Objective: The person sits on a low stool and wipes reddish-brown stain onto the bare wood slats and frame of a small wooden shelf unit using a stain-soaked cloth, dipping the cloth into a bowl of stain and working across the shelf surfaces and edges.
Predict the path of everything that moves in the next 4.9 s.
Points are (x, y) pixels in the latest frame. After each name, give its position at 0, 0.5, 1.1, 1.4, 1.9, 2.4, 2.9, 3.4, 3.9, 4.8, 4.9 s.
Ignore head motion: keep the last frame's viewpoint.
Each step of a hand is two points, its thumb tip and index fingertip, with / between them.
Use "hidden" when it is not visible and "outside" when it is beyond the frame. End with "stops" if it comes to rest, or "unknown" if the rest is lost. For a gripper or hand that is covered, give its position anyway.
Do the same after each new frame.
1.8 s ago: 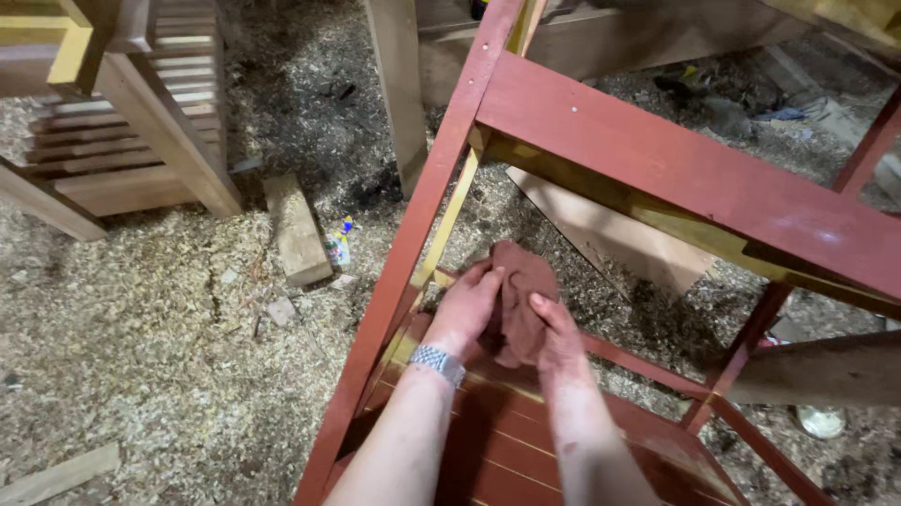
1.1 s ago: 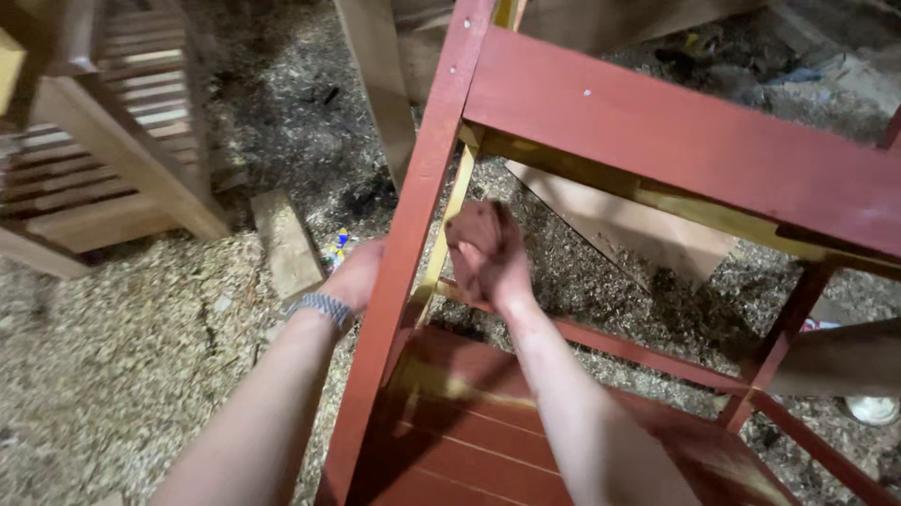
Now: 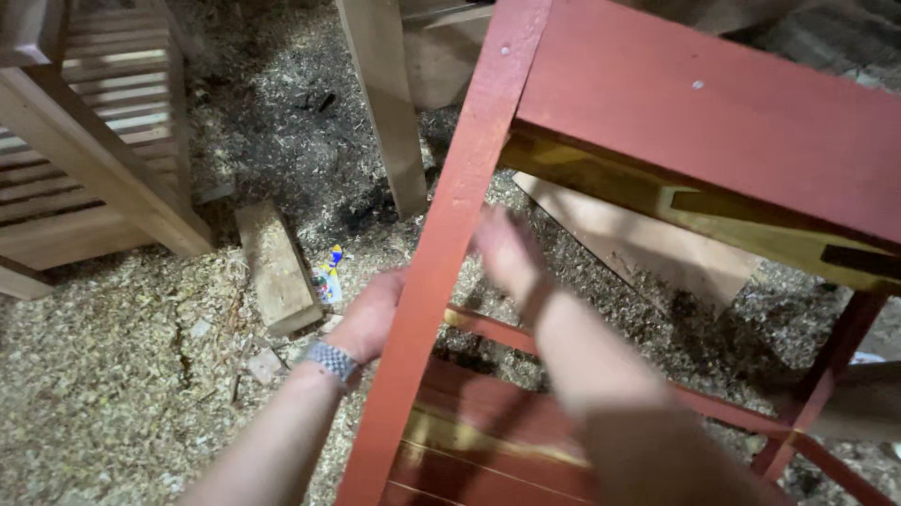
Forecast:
reddish-brown stain-soaked cloth: hidden hidden (491, 208) (452, 292) (471, 316) (456, 329) (435, 327) (432, 343) (473, 293) (468, 294) (447, 309)
left hand: (434, 299)/(439, 286) (404, 293)/(426, 294) (390, 366)/(418, 367) (397, 347)/(417, 377) (411, 341)/(424, 378) (390, 338)/(412, 360) (378, 341)/(404, 364) (373, 337)/(399, 357) (384, 338)/(404, 368) (393, 338)/(417, 364) (392, 337)/(419, 359)
right hand: (486, 247)/(477, 236) (482, 281)/(469, 251) (503, 227)/(488, 193) (465, 307)/(444, 274) (451, 293)/(434, 278) (461, 324)/(435, 298) (434, 325)/(412, 301) (448, 352)/(424, 315) (470, 307)/(465, 263) (456, 287)/(445, 282) (431, 279)/(423, 278)

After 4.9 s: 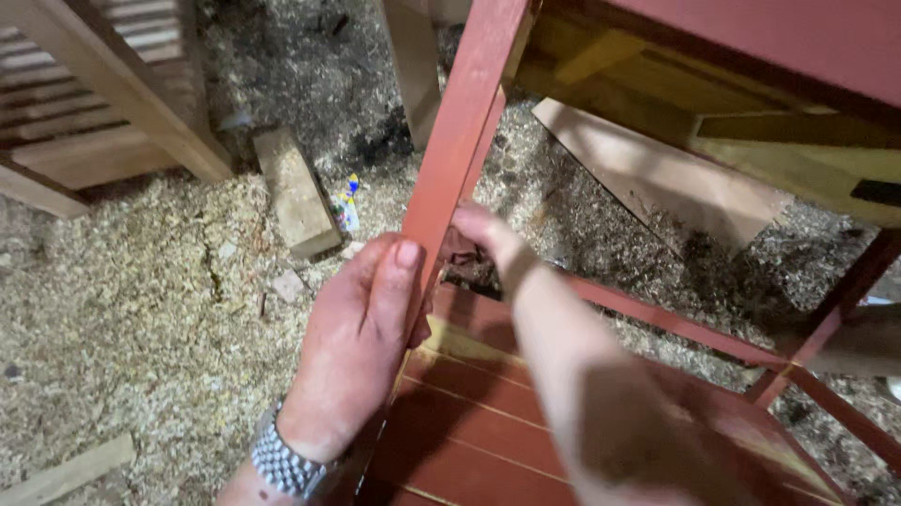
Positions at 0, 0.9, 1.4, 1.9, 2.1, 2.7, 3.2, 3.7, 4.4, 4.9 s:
reddish-brown stain-soaked cloth: (460, 246) (474, 234) (514, 257) (457, 284) (457, 283) (462, 281) (433, 306) (457, 262) (425, 314) (432, 303)
left hand: (408, 247)/(433, 273) (402, 245)/(427, 271) (420, 242)/(440, 279) (400, 247)/(423, 286) (399, 247)/(425, 284) (380, 247)/(403, 288) (381, 238)/(404, 278) (377, 239)/(401, 287) (397, 230)/(423, 257) (391, 231)/(413, 274)
right hand: (445, 216)/(437, 214) (468, 264)/(462, 245) (508, 276)/(504, 250) (467, 287)/(464, 279) (469, 286)/(467, 275) (454, 282)/(459, 253) (432, 320)/(438, 278) (450, 251)/(450, 225) (412, 338)/(417, 324) (406, 311)/(418, 301)

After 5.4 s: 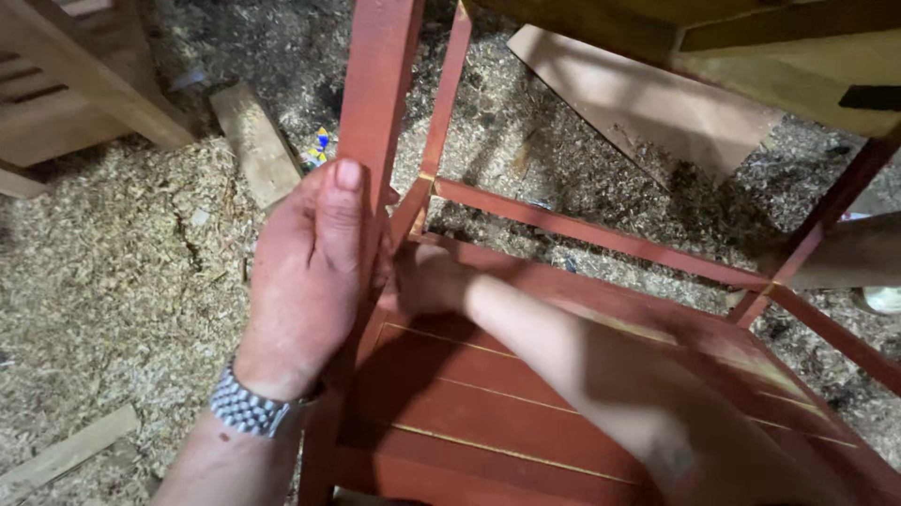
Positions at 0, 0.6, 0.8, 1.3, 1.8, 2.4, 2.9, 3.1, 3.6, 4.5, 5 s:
reddish-brown stain-soaked cloth: (405, 281) (408, 298) (395, 332) (495, 275) (431, 254) (646, 310) (496, 282) (645, 318) (461, 271) (571, 312) (725, 356)
left hand: (352, 170)/(384, 214) (358, 162)/(388, 201) (356, 162)/(381, 200) (328, 148)/(355, 176) (311, 148)/(343, 162) (507, 282)/(501, 252) (489, 300)/(475, 283) (484, 300)/(470, 265) (460, 302)/(462, 273) (581, 337)/(576, 294) (602, 344)/(588, 306)
right hand: (386, 291)/(400, 276) (389, 315)/(391, 298) (381, 357)/(364, 337) (482, 284)/(489, 272) (427, 270)/(436, 267) (627, 316)/(624, 301) (499, 288)/(478, 267) (619, 318)/(627, 294) (466, 300)/(463, 284) (575, 324)/(576, 309) (697, 353)/(702, 341)

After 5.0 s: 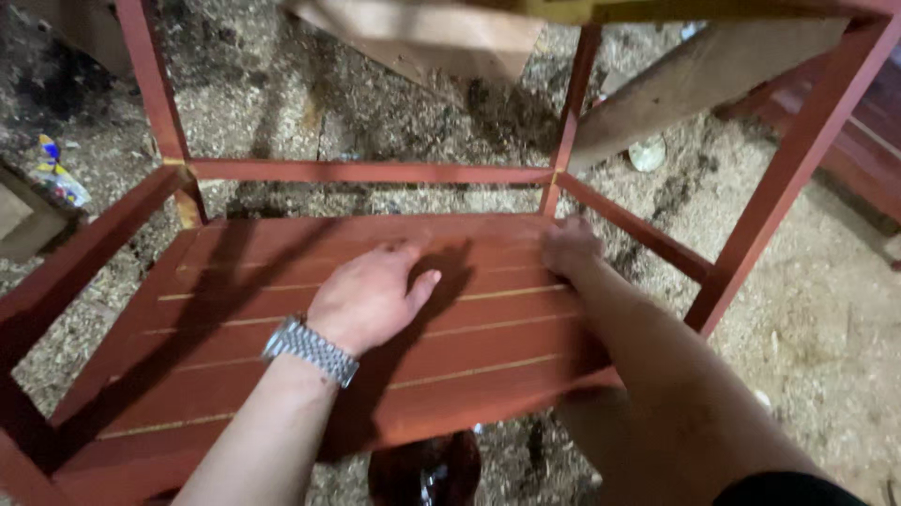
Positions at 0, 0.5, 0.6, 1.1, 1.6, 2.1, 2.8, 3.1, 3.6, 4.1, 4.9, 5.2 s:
reddish-brown stain-soaked cloth: (566, 242) (456, 253) (518, 249) (483, 262) (608, 262) (467, 296) (462, 307) (494, 267) (484, 234) (464, 313) (465, 271) (489, 250)
left hand: (430, 274)/(417, 243) (412, 275)/(393, 262) (409, 273)/(386, 259) (407, 274)/(388, 259) (413, 270)/(392, 255) (435, 270)/(424, 252) (436, 258)/(429, 252) (466, 246)/(447, 219) (446, 189)/(446, 185) (407, 333)/(402, 305) (478, 255)/(472, 236) (437, 269)/(427, 249)
right hand: (546, 247)/(548, 236) (454, 262)/(455, 241) (499, 257)/(499, 238) (479, 272)/(479, 253) (584, 268)/(591, 247) (459, 315)/(460, 283) (439, 300)/(443, 293) (523, 215)/(480, 216) (509, 256)/(511, 200) (501, 312)/(506, 312) (537, 198)/(526, 208) (533, 199)/(521, 205)

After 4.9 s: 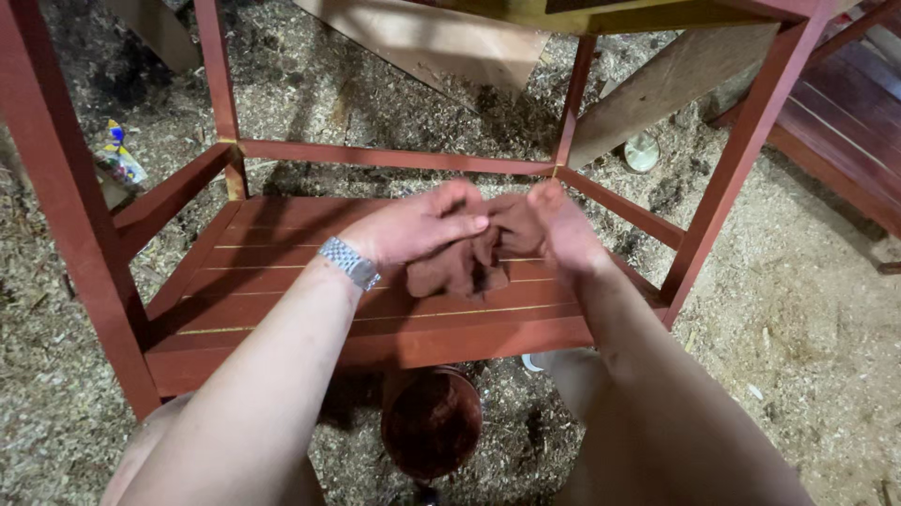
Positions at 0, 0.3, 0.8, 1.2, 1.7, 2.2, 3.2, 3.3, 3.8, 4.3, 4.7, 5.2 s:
reddish-brown stain-soaked cloth: (472, 249) (494, 228) (448, 303) (457, 301) (304, 305) (473, 291) (312, 277) (349, 276) (542, 274) (456, 276) (551, 271) (486, 268)
left hand: (484, 228)/(478, 215) (447, 237)/(438, 225) (452, 309)/(436, 273) (447, 302)/(427, 267) (294, 297)/(287, 262) (492, 284)/(479, 257) (306, 285)/(281, 259) (340, 284)/(308, 254) (562, 287)/(549, 285) (457, 275)/(449, 275) (557, 280)/(550, 276) (493, 285)/(492, 279)
right hand: (538, 188)/(528, 197) (534, 186)/(523, 193) (461, 301)/(470, 264) (474, 289)/(495, 257) (296, 294)/(310, 275) (475, 273)/(474, 251) (327, 281)/(329, 256) (378, 276)/(379, 249) (556, 268)/(556, 265) (459, 262)/(450, 253) (570, 270)/(564, 259) (498, 266)/(480, 244)

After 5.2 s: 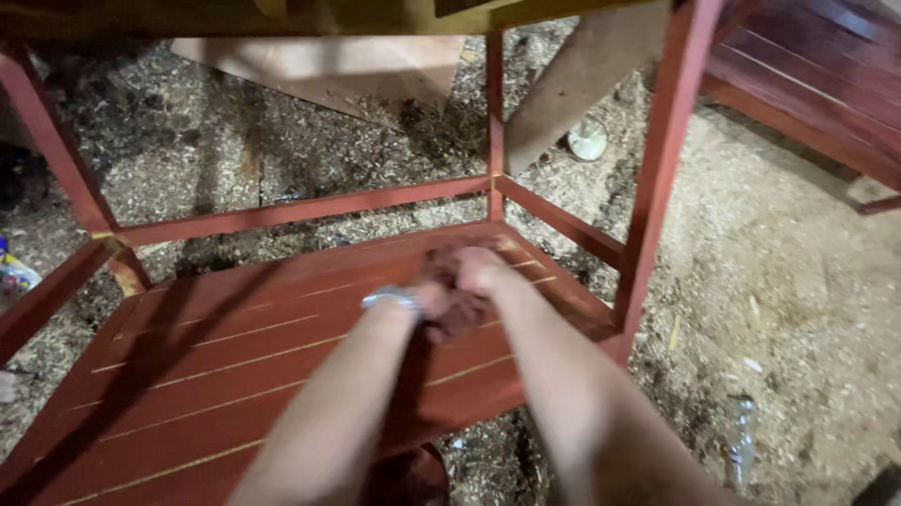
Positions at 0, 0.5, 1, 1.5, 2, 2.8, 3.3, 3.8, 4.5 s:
reddish-brown stain-soaked cloth: (455, 285) (493, 276) (499, 271) (492, 259) (404, 290) (402, 288) (508, 241) (423, 260) (457, 248)
left hand: (465, 303)/(464, 294) (506, 303)/(499, 274) (517, 280)/(509, 284) (507, 269)/(498, 254) (410, 288)/(411, 281) (391, 274)/(389, 281) (450, 306)/(456, 272) (421, 303)/(421, 289) (363, 314)/(358, 293)
right hand: (466, 282)/(444, 261) (514, 291)/(520, 295) (505, 252)/(507, 249) (500, 254)/(494, 241) (423, 274)/(395, 255) (388, 306)/(384, 255) (512, 262)/(513, 225) (429, 273)/(426, 240) (433, 260)/(435, 236)

